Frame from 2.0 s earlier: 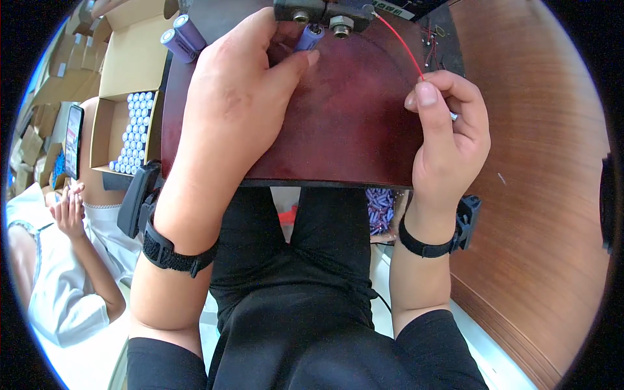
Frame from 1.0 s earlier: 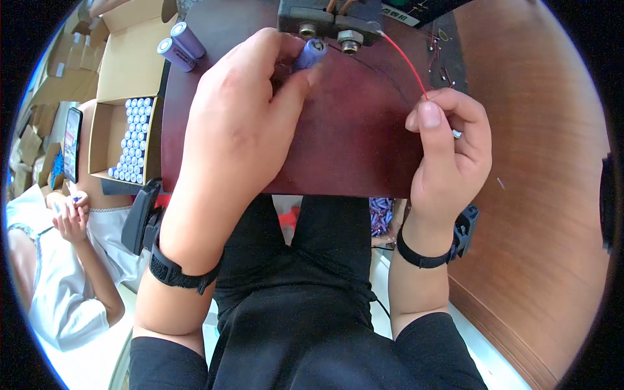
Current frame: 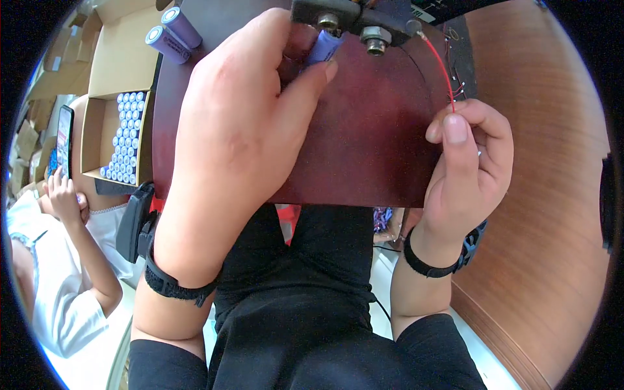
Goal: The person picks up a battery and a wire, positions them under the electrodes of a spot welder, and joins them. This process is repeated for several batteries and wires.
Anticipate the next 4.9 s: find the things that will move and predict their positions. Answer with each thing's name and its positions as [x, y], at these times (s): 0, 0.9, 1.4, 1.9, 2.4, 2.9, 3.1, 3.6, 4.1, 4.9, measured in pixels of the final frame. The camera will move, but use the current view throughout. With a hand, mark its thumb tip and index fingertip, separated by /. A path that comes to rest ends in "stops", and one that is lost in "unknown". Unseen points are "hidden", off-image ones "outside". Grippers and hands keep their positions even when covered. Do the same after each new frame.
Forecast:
purple cylindrical battery: [323, 48] [323, 48] [323, 121] [327, 46] [326, 43] [329, 40] [331, 40] [326, 40] [333, 60] [341, 337]
red and black wire lead: [445, 71] [439, 67] [411, 118] [410, 77] [406, 75] [403, 72] [395, 70] [379, 63] [397, 193] [387, 333]
left hand: [328, 72]/[312, 47] [316, 73]/[305, 45] [312, 150]/[320, 106] [335, 67]/[317, 41] [336, 64]/[308, 39] [327, 59]/[310, 35] [330, 60]/[314, 39] [330, 62]/[304, 49] [345, 79]/[331, 62] [319, 357]/[322, 343]
right hand: [446, 121]/[456, 106] [446, 111]/[452, 100] [428, 140]/[445, 134] [447, 107]/[443, 109] [440, 100]/[435, 103] [429, 90]/[426, 96] [426, 89]/[423, 95] [409, 90]/[407, 90] [403, 71]/[402, 64] [416, 336]/[419, 331]

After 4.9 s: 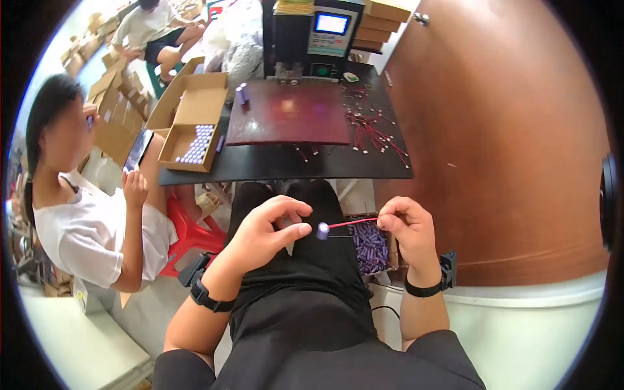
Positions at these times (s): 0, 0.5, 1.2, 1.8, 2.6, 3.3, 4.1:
purple cylindrical battery: [245, 92] [245, 92] [268, 106] [287, 114] [286, 104] [289, 97] [290, 95]
purple cylindrical battery: [241, 97] [241, 97] [262, 108] [279, 117] [279, 107] [283, 101] [284, 99]
red and black wire lead: hidden hidden hidden hidden [337, 116] [338, 129] [341, 130]
left hand: [303, 226]/[304, 215] [287, 338]/[292, 344] [275, 106]/[275, 101] [294, 119]/[293, 111] [291, 109]/[287, 102] [291, 104]/[286, 99] [293, 101]/[287, 97]
right hand: [381, 217]/[382, 213] [394, 251]/[395, 248] [400, 181]/[399, 178] [379, 127]/[384, 129] [360, 120]/[363, 117] [356, 125]/[359, 121] [359, 126]/[361, 123]

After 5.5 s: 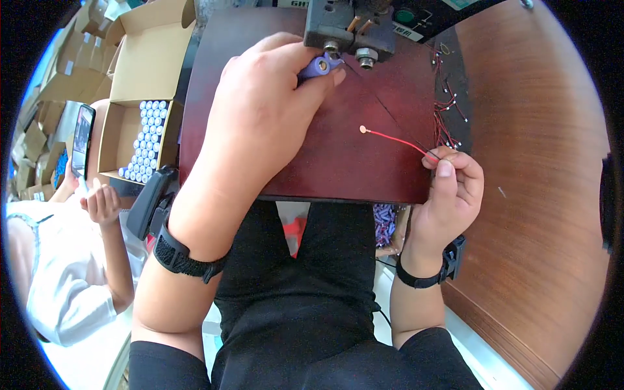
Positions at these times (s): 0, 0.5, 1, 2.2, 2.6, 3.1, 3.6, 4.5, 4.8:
purple cylindrical battery: [333, 59] [329, 73] [320, 70] [325, 62] [329, 62] [332, 59] [329, 58] [322, 131] [326, 88]
purple cylindrical battery: [316, 68] [311, 84] [303, 80] [307, 73] [312, 73] [314, 68] [312, 67] [289, 140] [296, 99]
red and black wire lead: [405, 142] [399, 153] [388, 135] [367, 82] [363, 74] [361, 68] [364, 67] [404, 108] [380, 98]
left hand: [335, 78]/[320, 59] [327, 92]/[318, 63] [323, 86]/[312, 66] [330, 81]/[313, 65] [330, 81]/[313, 66] [328, 76]/[321, 59] [331, 75]/[316, 61] [325, 159]/[328, 122] [322, 109]/[317, 84]
right hand: [443, 162]/[447, 156] [437, 159]/[446, 141] [385, 147]/[393, 115] [385, 93]/[385, 84] [381, 90]/[374, 85] [379, 79]/[370, 79] [376, 79]/[368, 74] [413, 120]/[414, 111] [397, 105]/[398, 100]

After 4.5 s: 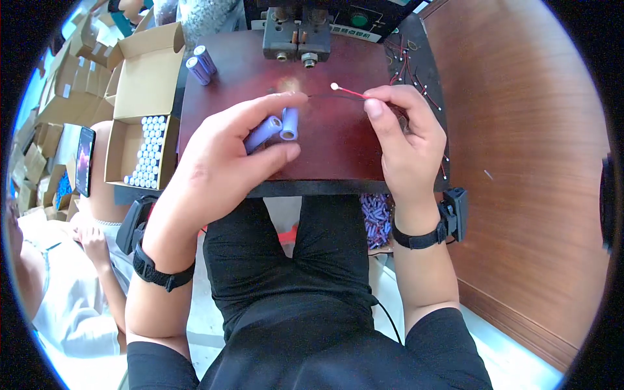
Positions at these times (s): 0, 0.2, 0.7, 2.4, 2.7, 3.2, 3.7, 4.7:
purple cylindrical battery: [290, 124] [292, 90] [294, 74] [397, 203] hidden hidden hidden hidden
purple cylindrical battery: [263, 134] [268, 102] [274, 88] [259, 124] [257, 106] [247, 111] [255, 109] [302, 133]
red and black wire lead: [358, 96] [336, 90] [328, 72] [429, 200] hidden hidden hidden hidden
red and black wire lead: hidden hidden hidden hidden hidden hidden [430, 154] [365, 142]
left hand: [293, 145]/[295, 117] [290, 107]/[285, 87] [293, 89]/[281, 73] [274, 131]/[281, 107] [270, 114]/[272, 90] [262, 117]/[262, 95] [267, 114]/[268, 96] [339, 130]/[337, 132]
right hand: [367, 105]/[367, 97] [351, 94]/[352, 90] [339, 75]/[342, 73] [433, 197]/[435, 196] [430, 223]/[434, 213] [389, 147]/[394, 143] [440, 162]/[439, 161] [390, 175]/[383, 160]

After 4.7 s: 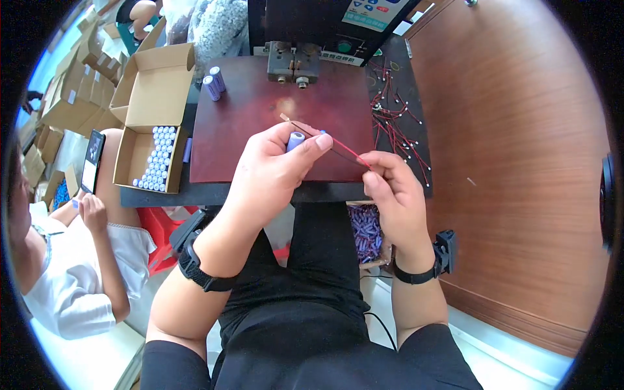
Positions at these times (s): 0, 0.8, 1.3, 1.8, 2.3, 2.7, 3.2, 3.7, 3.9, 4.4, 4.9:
purple cylindrical battery: [295, 142] [288, 106] [287, 94] [287, 91] [287, 89] [287, 96] [272, 113] [288, 93] stops
red and black wire lead: [346, 150] [364, 120] [353, 100] [356, 96] [353, 95] [346, 93] [347, 93] [356, 88] [353, 88] stops
left hand: [324, 140]/[323, 142] [291, 115]/[288, 97] [292, 104]/[281, 93] [293, 102]/[280, 88] [295, 98]/[282, 83] [293, 106]/[280, 89] [280, 129]/[279, 111] [289, 103]/[279, 92] [290, 103]/[284, 90] [293, 102]/[284, 93] [290, 103]/[282, 94]
right hand: [368, 176]/[362, 164] [380, 124]/[382, 125] [371, 103]/[372, 102] [371, 100]/[371, 98] [375, 100]/[372, 96] [364, 98]/[355, 102] [357, 106]/[350, 104] [363, 103]/[358, 101] [362, 103]/[356, 102] stops

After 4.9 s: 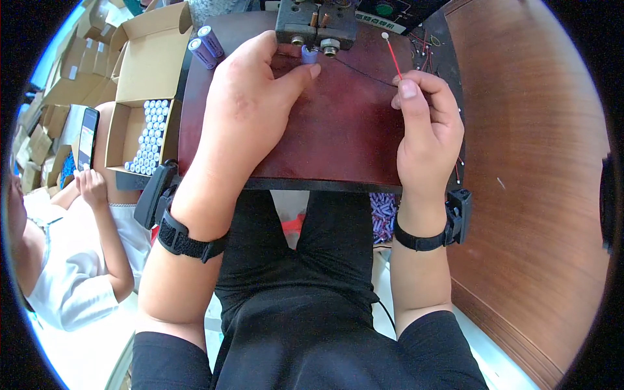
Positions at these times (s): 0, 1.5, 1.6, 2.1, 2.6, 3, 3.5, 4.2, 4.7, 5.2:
purple cylindrical battery: [309, 56] [294, 102] [293, 128] [308, 76] [307, 64] [309, 60] [313, 76] hidden hidden hidden
red and black wire lead: [395, 61] [384, 66] [381, 73] [352, 83] [345, 70] [341, 69] [337, 75] hidden hidden hidden
pair of purple batteries: [206, 48] [206, 48] [206, 48] [206, 48] [206, 48] [206, 48] [206, 48] [240, 75] [306, 109] [313, 95]
red and black wire lead: hidden hidden hidden hidden hidden hidden hidden hidden [430, 127] [439, 137]
left hand: [311, 71]/[300, 60] [298, 113]/[294, 85] [298, 128]/[298, 91] [313, 91]/[304, 70] [306, 77]/[294, 65] [306, 74]/[296, 58] [315, 94]/[301, 72] [264, 81]/[266, 65] [327, 117]/[325, 98] [326, 105]/[319, 85]
right hand: [405, 83]/[397, 76] [395, 87]/[393, 85] [398, 94]/[395, 91] [375, 96]/[373, 100] [359, 74]/[356, 80] [358, 75]/[352, 82] [362, 87]/[360, 98] [437, 224]/[441, 214] [429, 150]/[433, 149] [463, 181]/[462, 175]

